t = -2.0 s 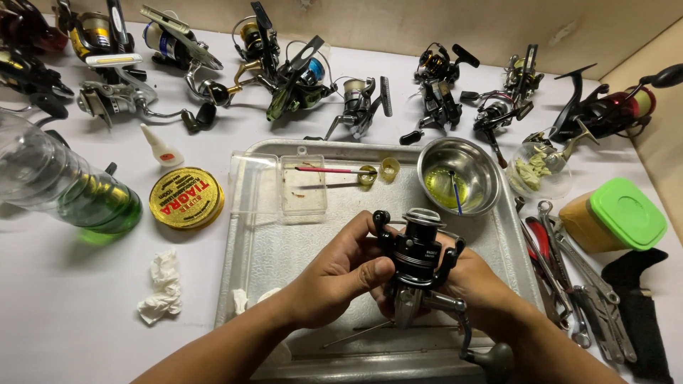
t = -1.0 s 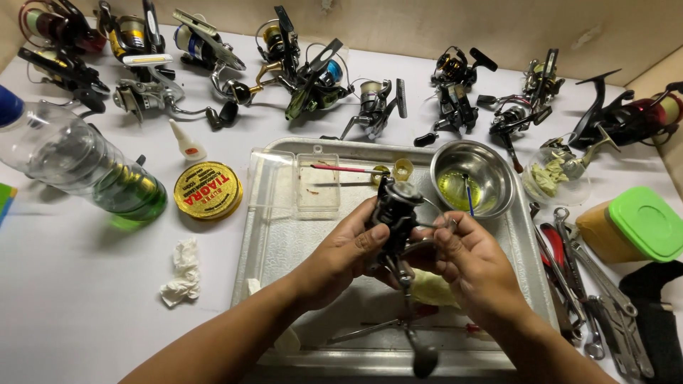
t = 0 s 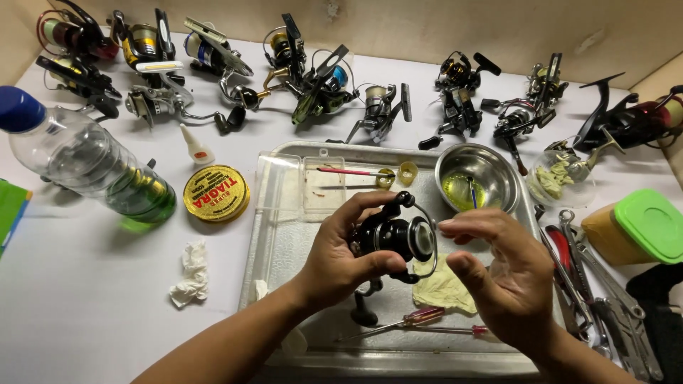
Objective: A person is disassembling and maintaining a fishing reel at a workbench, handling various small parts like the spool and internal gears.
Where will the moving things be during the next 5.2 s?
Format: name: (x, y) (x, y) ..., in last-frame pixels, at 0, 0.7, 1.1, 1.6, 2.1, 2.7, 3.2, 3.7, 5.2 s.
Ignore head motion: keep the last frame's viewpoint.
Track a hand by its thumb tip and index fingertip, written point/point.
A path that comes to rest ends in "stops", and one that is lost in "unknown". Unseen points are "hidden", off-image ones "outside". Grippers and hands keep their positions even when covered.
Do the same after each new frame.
black and silver spinning reel: (384, 239) (390, 248) (395, 246) (392, 250) (389, 243) (371, 224) (445, 199) (410, 222) (408, 220)
silver drag knob: (424, 238) (433, 252) (437, 248) (436, 242) (430, 241) (400, 190) (471, 166) (420, 183) (433, 188)
left hand: (404, 262)/(397, 203) (416, 271)/(400, 222) (418, 295)/(405, 218) (420, 292)/(411, 232) (409, 250)/(404, 230) (356, 180)/(393, 211) (354, 194)/(375, 215) (359, 205)/(351, 192) (385, 243)/(396, 213)
right hand: (452, 256)/(446, 231) (434, 252)/(439, 248) (441, 255)/(441, 242) (442, 249)/(442, 241) (435, 241)/(435, 237) (475, 229)/(431, 236) (492, 249)/(480, 249) (441, 283)/(433, 286) (443, 308)/(441, 303)

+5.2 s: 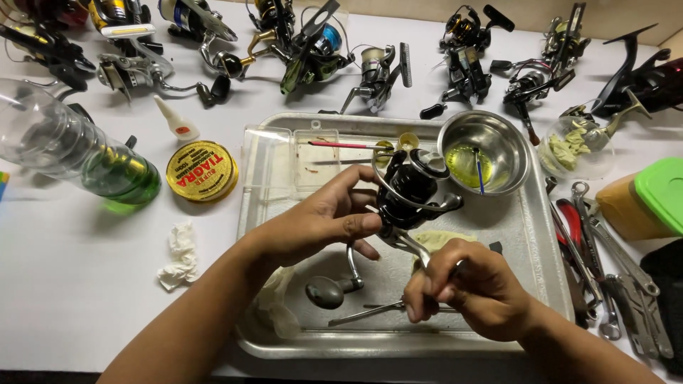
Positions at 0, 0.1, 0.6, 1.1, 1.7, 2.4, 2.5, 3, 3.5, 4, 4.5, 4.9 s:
black and silver spinning reel: (403, 197) (394, 200) (367, 195) (376, 226) (379, 229) (375, 230) (375, 237) (379, 227) stops
silver drag knob: (431, 161) (413, 163) (399, 170) (423, 221) (426, 223) (423, 227) (427, 240) (428, 228) (425, 230) (431, 230) (427, 229) (427, 224)
pale yellow cloth: (442, 245) (442, 245) (436, 270) (457, 276) stops
left hand: (377, 223)/(391, 190) (382, 226)/(385, 171) (369, 217)/(378, 171) (377, 245)/(387, 225) (384, 230)/(389, 227) (385, 239)/(381, 230) (388, 253)/(383, 235) (390, 237)/(380, 227) (389, 231)/(380, 231) (391, 229)/(382, 228) (385, 232)/(376, 230) (386, 226)/(377, 230)
right hand: (440, 293)/(438, 288) (429, 291)/(426, 289) (420, 260)/(418, 252) (443, 225)/(437, 211) (433, 223)/(428, 216) (423, 233)/(429, 222) (422, 233)/(429, 241) (432, 216)/(423, 230) (424, 238)/(428, 230) (435, 216)/(424, 223) (429, 226)/(432, 235) (430, 227)/(425, 222)

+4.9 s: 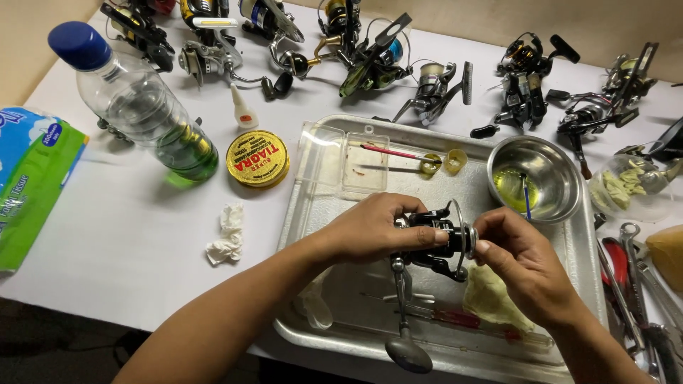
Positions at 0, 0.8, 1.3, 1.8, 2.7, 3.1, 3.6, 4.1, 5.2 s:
right hand: (479, 244)/(473, 239) (477, 239)/(471, 240) (474, 249)/(479, 252) (475, 246)/(470, 244) (474, 244)/(470, 247) (476, 249)/(478, 245) (480, 231)/(471, 247) (471, 250)/(471, 238) (485, 236)/(479, 234)

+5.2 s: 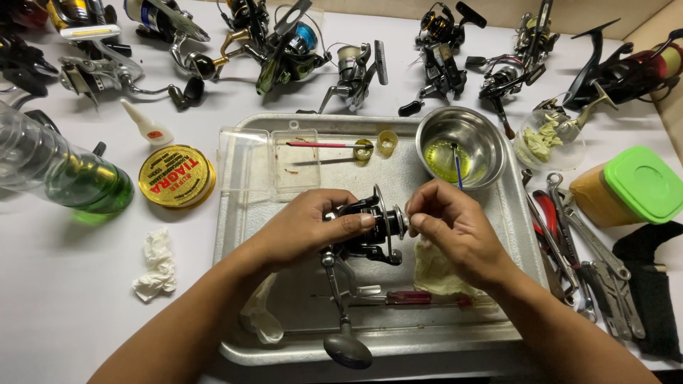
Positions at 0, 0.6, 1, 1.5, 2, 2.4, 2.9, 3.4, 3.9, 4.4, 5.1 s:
right hand: (414, 214)/(409, 213) (404, 230)/(404, 220) (409, 224)/(412, 221) (404, 231)/(404, 227) (409, 220)/(410, 219) (404, 227)/(401, 222) (413, 220)/(408, 222) (407, 220)/(401, 225) (402, 238)/(405, 231) (405, 223)/(402, 229) (411, 215)/(401, 216)

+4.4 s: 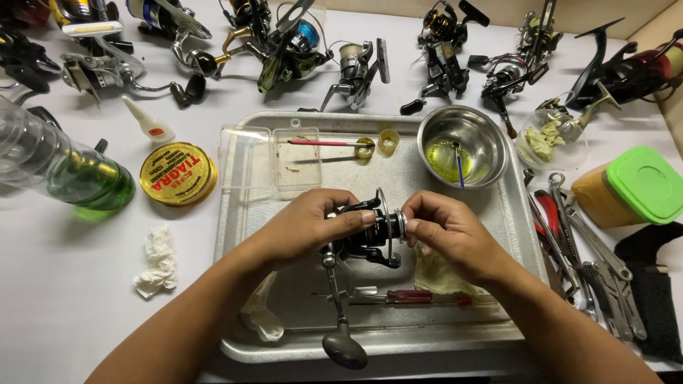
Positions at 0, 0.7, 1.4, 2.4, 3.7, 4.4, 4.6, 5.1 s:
right hand: (406, 222)/(403, 228) (412, 214)/(402, 215) (402, 231)/(405, 224) (410, 222)/(404, 219) (406, 231)/(418, 218) (399, 233)/(401, 229) (406, 221)/(396, 231) (402, 221)/(397, 209)

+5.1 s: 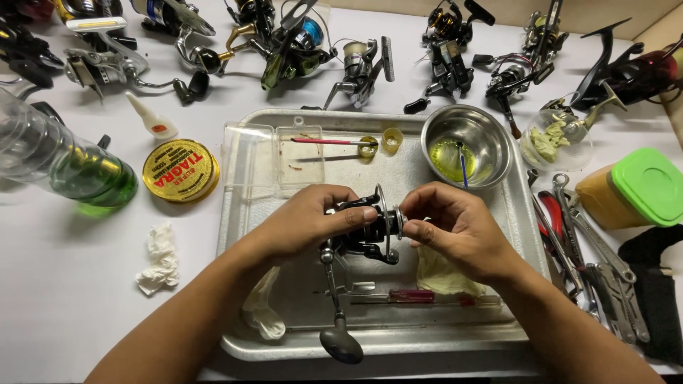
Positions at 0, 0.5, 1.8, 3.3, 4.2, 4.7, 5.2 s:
black and silver spinning reel: (357, 225) (358, 224) (360, 230) (360, 233) (358, 244) stops
silver drag knob: (403, 222) (403, 221) (406, 229) (405, 231) (409, 250) (414, 244) (412, 209)
left hand: (375, 211)/(367, 223) (374, 212)/(364, 223) (377, 220)/(365, 228) (375, 219)/(363, 231) (378, 232)/(366, 241) (369, 224)/(361, 237) (372, 227)/(363, 237)
right hand: (406, 221)/(401, 209) (408, 223)/(404, 214) (411, 224)/(414, 217) (407, 231)/(406, 217) (405, 252)/(445, 270) (412, 247)/(460, 262) (423, 212)/(424, 214)

